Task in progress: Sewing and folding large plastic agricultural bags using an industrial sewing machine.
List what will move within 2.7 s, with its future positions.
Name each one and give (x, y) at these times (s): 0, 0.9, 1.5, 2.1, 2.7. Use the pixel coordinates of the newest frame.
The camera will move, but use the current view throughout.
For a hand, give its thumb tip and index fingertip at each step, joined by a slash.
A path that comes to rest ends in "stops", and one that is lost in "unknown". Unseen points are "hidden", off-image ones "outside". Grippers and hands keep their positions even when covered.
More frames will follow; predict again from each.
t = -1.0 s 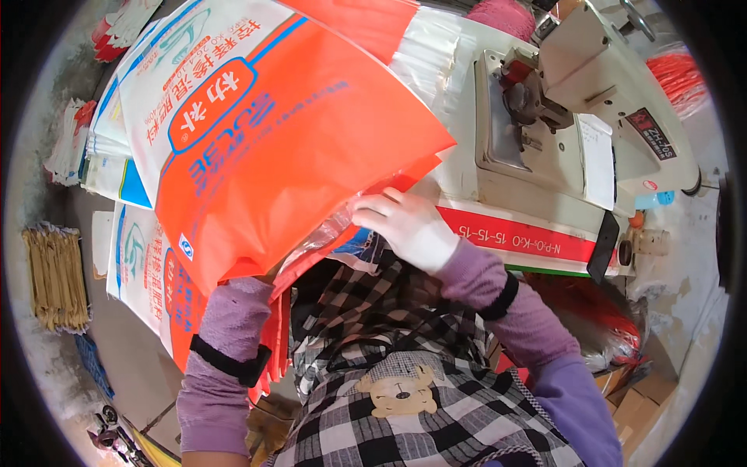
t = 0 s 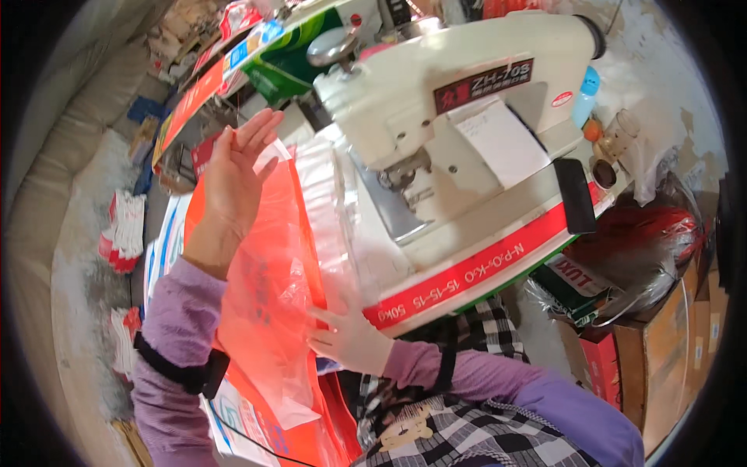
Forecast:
orange and white plastic bag with clear liner: (266, 286) (271, 245) (340, 288) (341, 283) (341, 278)
left hand: (236, 137)/(267, 128) (229, 101)/(260, 89) (347, 208)/(352, 179) (351, 199)/(361, 182) (366, 210)/(372, 194)
right hand: (330, 352)/(318, 343) (348, 294)/(326, 288) (431, 328)/(425, 319) (426, 326)/(427, 319) (410, 310)/(409, 303)

